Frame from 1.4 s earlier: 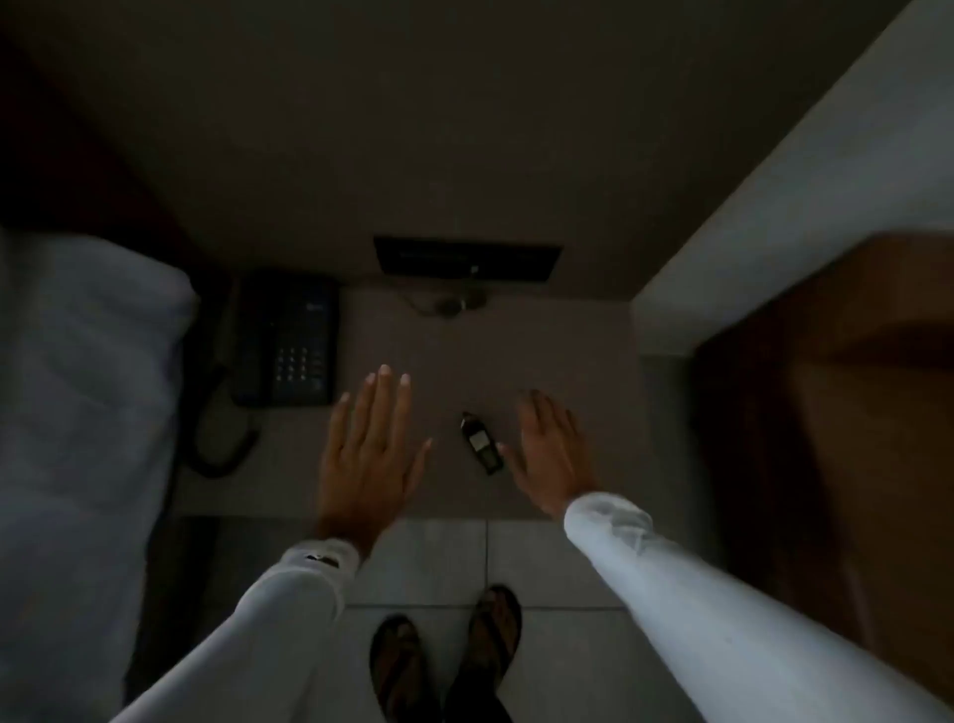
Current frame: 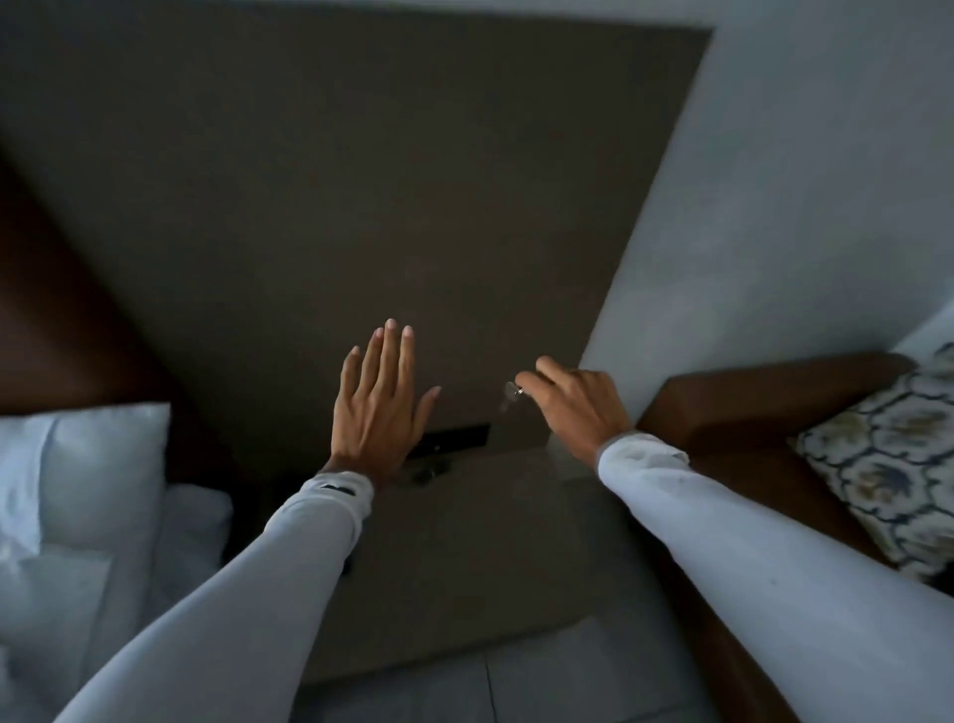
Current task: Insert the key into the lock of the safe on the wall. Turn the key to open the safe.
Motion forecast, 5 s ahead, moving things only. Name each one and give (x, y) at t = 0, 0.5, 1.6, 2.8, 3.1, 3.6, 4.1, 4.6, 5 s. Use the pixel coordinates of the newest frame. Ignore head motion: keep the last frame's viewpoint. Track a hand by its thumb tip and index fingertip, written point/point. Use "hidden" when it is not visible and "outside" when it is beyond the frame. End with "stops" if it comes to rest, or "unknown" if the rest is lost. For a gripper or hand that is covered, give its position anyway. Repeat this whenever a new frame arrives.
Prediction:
key with black QR-code fob: (513, 394) outside hidden hidden hidden hidden hidden hidden hidden
left hand: (435, 382)/(399, 330) outside unknown
right hand: (558, 402)/(535, 392) outside unknown

